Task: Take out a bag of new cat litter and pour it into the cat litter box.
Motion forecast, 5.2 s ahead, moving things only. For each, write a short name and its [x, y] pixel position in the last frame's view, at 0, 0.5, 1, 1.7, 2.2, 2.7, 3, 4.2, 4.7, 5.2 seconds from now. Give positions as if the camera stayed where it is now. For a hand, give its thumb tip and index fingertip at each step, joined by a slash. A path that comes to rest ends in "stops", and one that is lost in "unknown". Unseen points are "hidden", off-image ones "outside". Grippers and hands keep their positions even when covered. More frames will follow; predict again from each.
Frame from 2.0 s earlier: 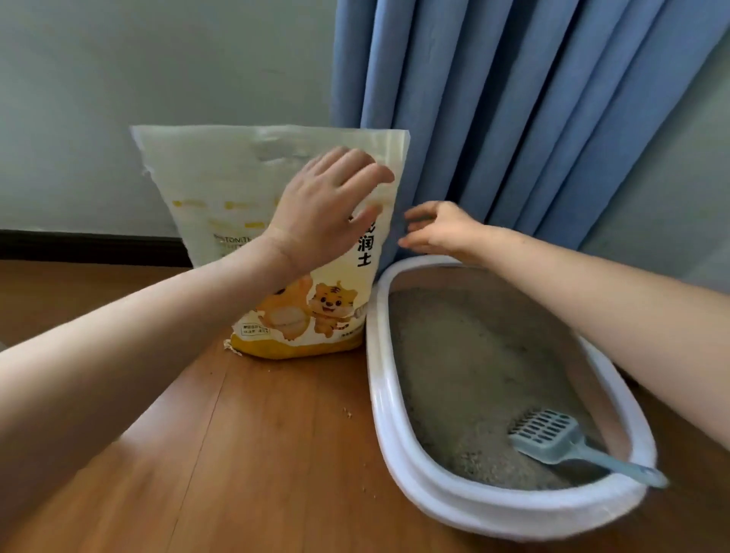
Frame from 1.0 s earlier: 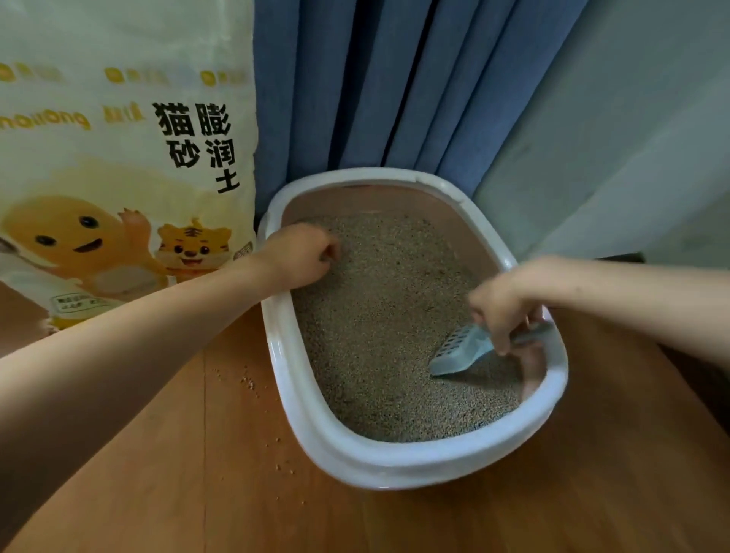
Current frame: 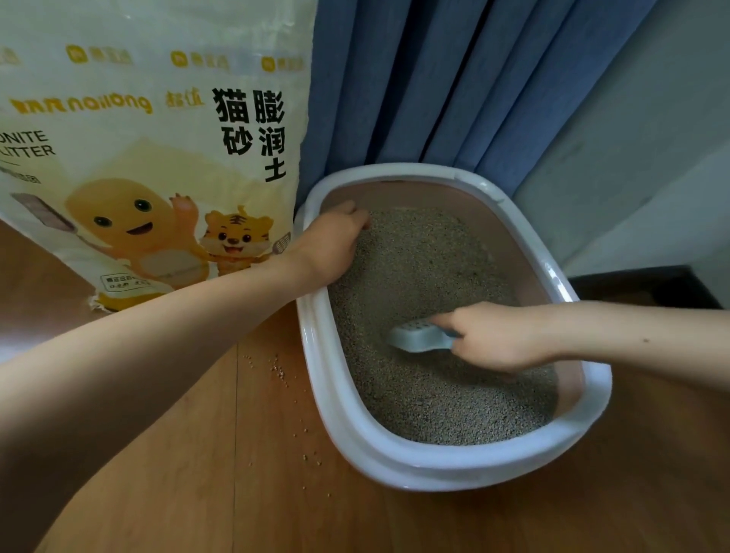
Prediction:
yellow and white cat litter bag: [154, 143] [154, 143] [154, 143] [180, 160] [182, 161] [180, 166] [178, 167] [209, 186] [202, 207] [206, 238]
light blue slotted litter scoop: [431, 335] [454, 332] [439, 242] hidden hidden hidden hidden hidden hidden hidden
left hand: [344, 234]/[365, 220] [349, 240]/[367, 232] [357, 234]/[362, 229] outside outside outside outside outside [96, 160]/outside [100, 192]/[87, 107]
right hand: [461, 336]/[432, 332] [478, 314]/[445, 317] [462, 234]/[442, 251] outside/[437, 67] outside outside outside [304, 19]/[298, 33] [250, 9]/outside [164, 216]/[126, 126]

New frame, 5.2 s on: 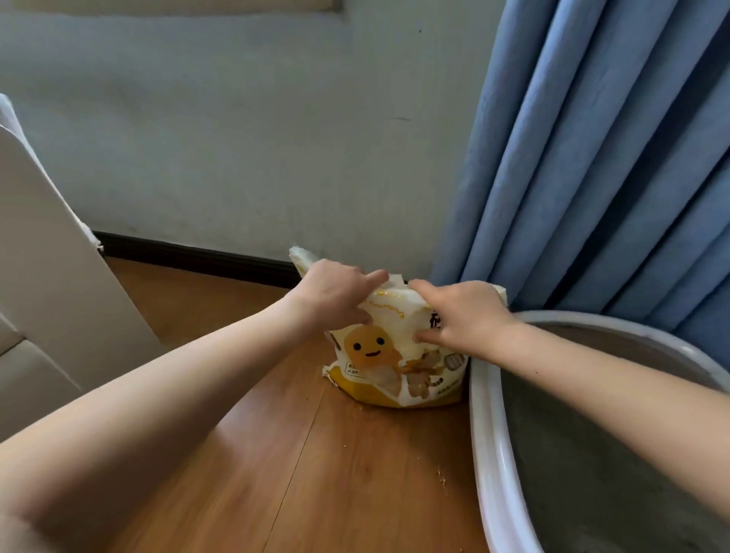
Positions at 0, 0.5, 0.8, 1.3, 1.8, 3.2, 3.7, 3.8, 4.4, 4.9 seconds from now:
yellow and white cat litter bag: [397, 342] [393, 307] [392, 28] hidden hidden hidden hidden hidden hidden hidden
left hand: [378, 310]/[386, 265] [362, 242]/[391, 242] outside unknown
right hand: [408, 330]/[403, 276] [488, 281]/[448, 262] outside unknown

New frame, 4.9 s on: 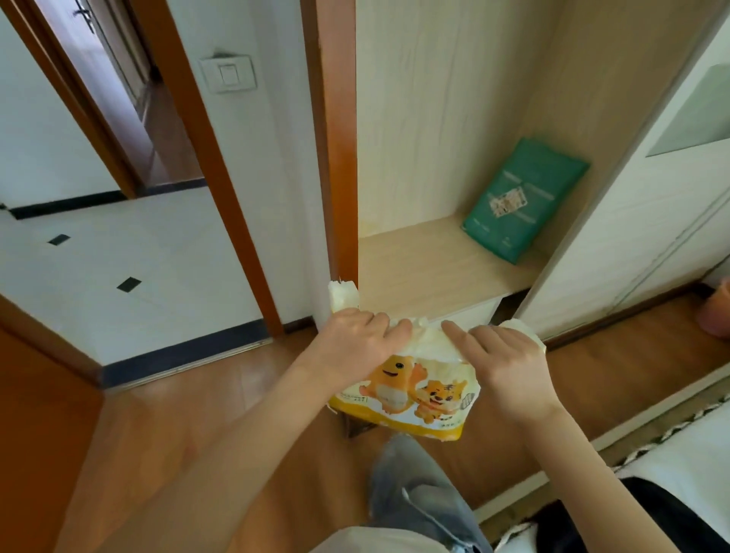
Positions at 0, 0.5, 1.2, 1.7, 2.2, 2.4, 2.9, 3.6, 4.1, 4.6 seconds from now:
yellow and white cat litter bag: [413, 379] [431, 333] [391, 292] [368, 288] [353, 298] [353, 303] [351, 296] [332, 288] [323, 287] [316, 285]
left hand: [364, 340]/[391, 325] [405, 296]/[423, 270] [394, 243]/[397, 218] [392, 237]/[375, 227] [381, 263]/[365, 252] [379, 260]/[363, 257] [376, 277]/[365, 254] [351, 257]/[344, 241] [368, 282]/[351, 262] [374, 243]/[363, 234]
right hand: [471, 350]/[453, 320] [486, 263]/[463, 245] [436, 210]/[416, 211] [399, 214]/[389, 219] [383, 226]/[372, 233] [380, 230]/[366, 233] [363, 229]/[366, 233] [349, 220]/[342, 220] [335, 217]/[329, 223] [353, 217]/[349, 220]

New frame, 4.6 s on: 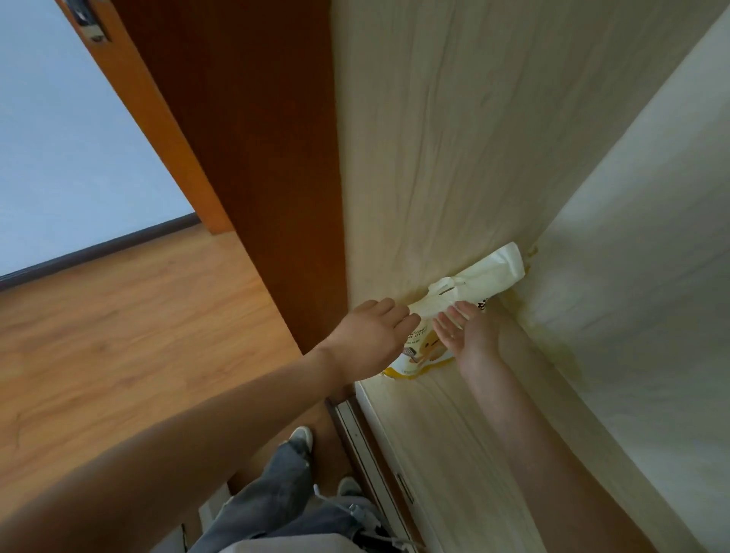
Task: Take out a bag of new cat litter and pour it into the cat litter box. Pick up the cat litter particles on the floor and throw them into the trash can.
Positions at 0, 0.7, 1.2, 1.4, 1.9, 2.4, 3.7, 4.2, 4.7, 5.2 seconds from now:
left hand: [395, 344]/[406, 323] [188, 454]/[181, 424] [22, 521]/outside outside outside outside outside outside outside outside
right hand: [458, 307]/[447, 302] [239, 431]/[234, 398] [118, 448]/[111, 404] [65, 435]/[65, 392] outside outside outside outside outside outside

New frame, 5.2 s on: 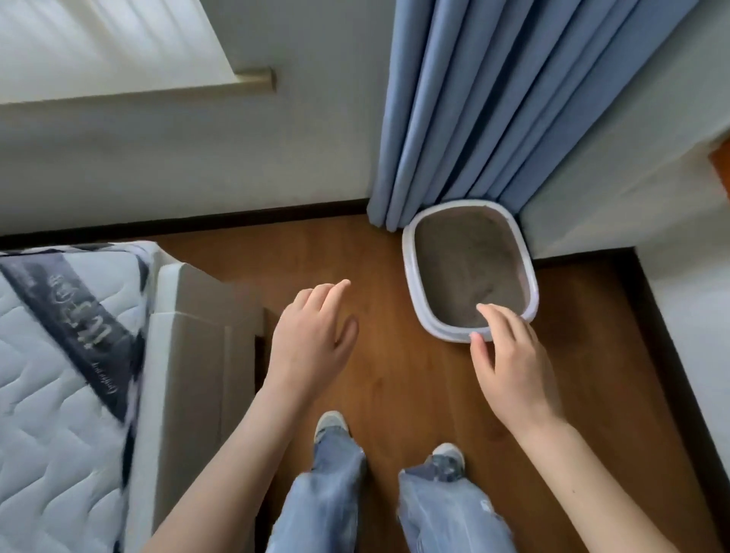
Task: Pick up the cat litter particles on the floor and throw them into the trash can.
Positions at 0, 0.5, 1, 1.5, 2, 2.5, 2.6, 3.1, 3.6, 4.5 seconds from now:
left hand: [349, 316]/[343, 283] [371, 295]/[370, 290] [351, 297]/[351, 292] [353, 283]/[352, 281] [353, 279]/[351, 279] [391, 306]/[390, 307] [401, 322]/[399, 322] [348, 304]/[346, 303] [343, 296]/[342, 298] [353, 289]/[349, 291]
right hand: [477, 338]/[480, 311] [428, 309]/[425, 298] [398, 339]/[391, 331] [395, 335]/[388, 327] [396, 336]/[389, 329] [399, 319]/[389, 318] [401, 315]/[392, 312] [399, 318]/[385, 318] [395, 327]/[383, 323] [393, 327]/[382, 327]

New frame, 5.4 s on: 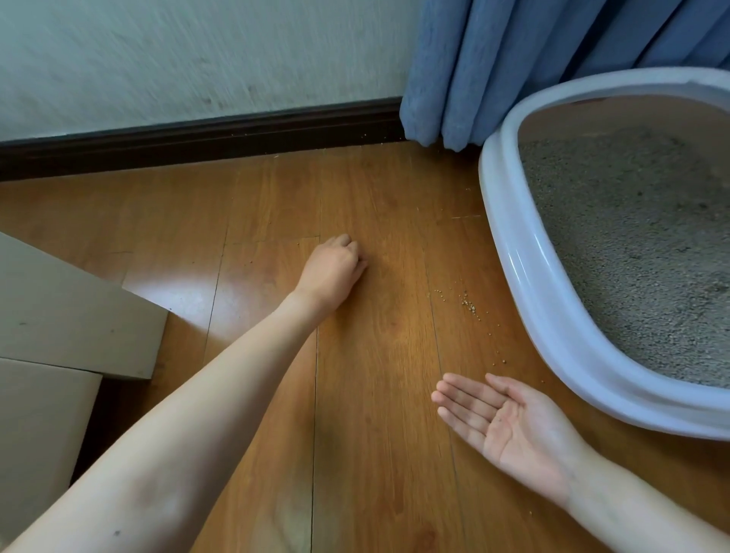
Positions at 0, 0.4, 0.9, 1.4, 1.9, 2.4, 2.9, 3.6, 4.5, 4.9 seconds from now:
small bunch of cat litter granules: [505, 416] [504, 423] [503, 427] [510, 472] [518, 520] [552, 496] [554, 498] [544, 521] [540, 499] [538, 490]
left hand: [360, 259]/[352, 263] [369, 254]/[358, 260] [375, 269]/[380, 266] [504, 407]/[494, 411] [489, 406]/[492, 371] [518, 371]/[503, 374] [503, 394]/[507, 393] [551, 421]/[531, 421] [536, 441]/[525, 433] [454, 376]/[449, 376]
right hand: [480, 377]/[442, 384] [477, 383]/[440, 392] [477, 386]/[440, 395] [488, 379]/[472, 378] [489, 476]/[449, 488] [529, 454]/[487, 452] [525, 454]/[487, 458] [512, 477]/[472, 489] [520, 435]/[511, 442] [514, 449]/[470, 455]

